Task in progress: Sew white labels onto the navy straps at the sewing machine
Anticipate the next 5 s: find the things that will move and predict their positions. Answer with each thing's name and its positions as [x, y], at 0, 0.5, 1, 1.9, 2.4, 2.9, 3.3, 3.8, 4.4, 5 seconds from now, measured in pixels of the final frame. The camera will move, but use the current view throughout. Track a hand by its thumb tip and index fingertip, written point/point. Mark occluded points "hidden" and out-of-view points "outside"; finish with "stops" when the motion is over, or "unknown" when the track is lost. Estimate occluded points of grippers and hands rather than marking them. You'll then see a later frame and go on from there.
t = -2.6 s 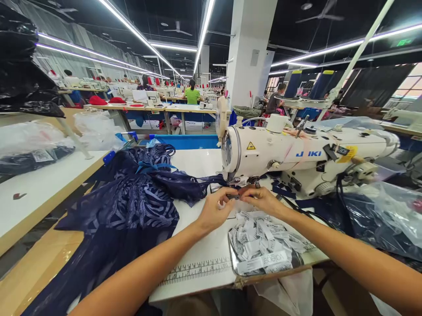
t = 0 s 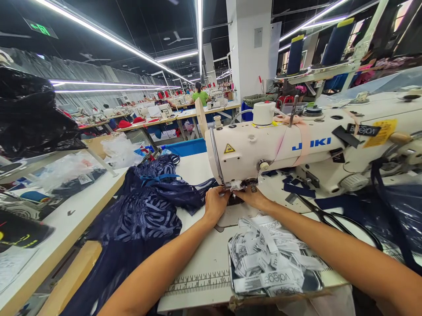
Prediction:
black scissors: [326, 217] [326, 217] [326, 217] [326, 217] [326, 217] [326, 217] [326, 217] [324, 220] [292, 222] [290, 228]
left hand: [228, 192]/[231, 191] [226, 196]/[230, 193] [226, 194]/[230, 193] [226, 194]/[230, 194] [236, 201]/[239, 202] [243, 205]/[247, 203] [239, 200]/[241, 203] [238, 203]/[240, 205] [235, 201]/[237, 205] outside
right hand: [232, 191]/[231, 190] [234, 192]/[232, 193] [230, 191]/[230, 192] [233, 191]/[230, 194] [248, 207]/[247, 207] [242, 203]/[245, 204] [292, 189]/[295, 195] [327, 228]/[331, 229] [281, 229]/[294, 224] [273, 245]/[284, 242]

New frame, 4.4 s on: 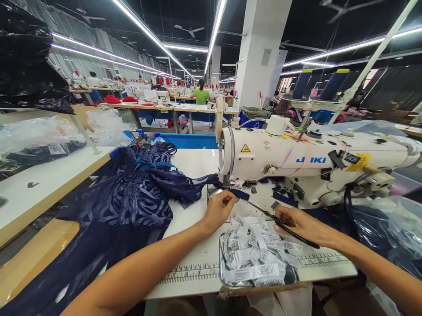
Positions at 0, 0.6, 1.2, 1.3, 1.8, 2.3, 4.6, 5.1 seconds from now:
black scissors: [281, 224] [286, 225] [316, 231] [313, 227] [291, 236] [291, 230] [293, 219] [293, 219]
left hand: [233, 198]/[235, 202] [302, 305]/outside [265, 218]/[265, 224] [261, 216]/[261, 223] [255, 215]/[254, 221] [245, 214]/[249, 221] [225, 199]/[228, 202] [223, 196]/[225, 198]
right hand: [272, 229]/[283, 226] [275, 237]/[280, 237] [305, 232]/[316, 231] [308, 233]/[319, 231] [298, 243]/[305, 241] [299, 239]/[303, 235] unknown

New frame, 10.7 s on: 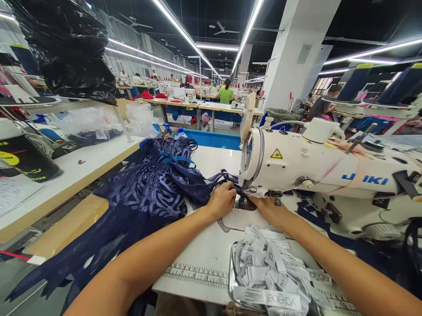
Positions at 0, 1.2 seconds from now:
right hand: [254, 202]/[247, 195] [257, 213]/[253, 217]

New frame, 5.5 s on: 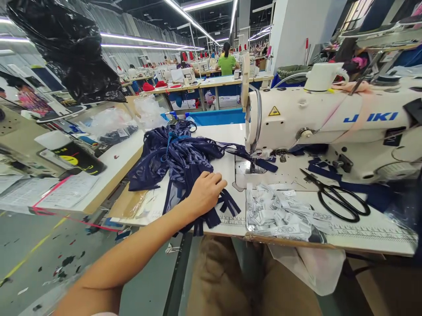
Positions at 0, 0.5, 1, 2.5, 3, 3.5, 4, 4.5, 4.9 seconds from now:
left hand: [216, 187]/[221, 189] [222, 189]/[227, 192] [238, 165]/[244, 169] [258, 174]/[253, 186] [256, 179]/[252, 185] [251, 182]/[246, 186] [248, 166]/[246, 173] [242, 169]/[240, 175] [245, 175]/[243, 178]

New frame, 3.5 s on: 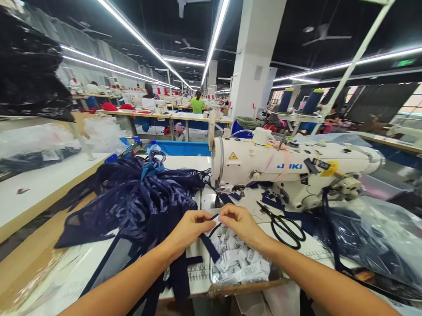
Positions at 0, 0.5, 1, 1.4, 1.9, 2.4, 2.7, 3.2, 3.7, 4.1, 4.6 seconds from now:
left hand: [219, 222]/[214, 227] [216, 203]/[215, 210] [210, 206]/[208, 213] [213, 212]/[212, 216] [213, 210]/[211, 216] [213, 212]/[211, 215] [209, 212]/[207, 217] [214, 214]/[212, 219] [214, 215]/[212, 219] [214, 215]/[212, 220] [210, 217]/[206, 221]
right hand: [220, 218]/[221, 220] [272, 188]/[268, 192] [273, 197]/[272, 200] [236, 202]/[237, 204] [243, 212]/[240, 210] [233, 208]/[232, 214] [224, 209]/[225, 214] [223, 209]/[225, 213] [221, 209]/[220, 215] [224, 214]/[216, 215] [227, 218]/[220, 220]

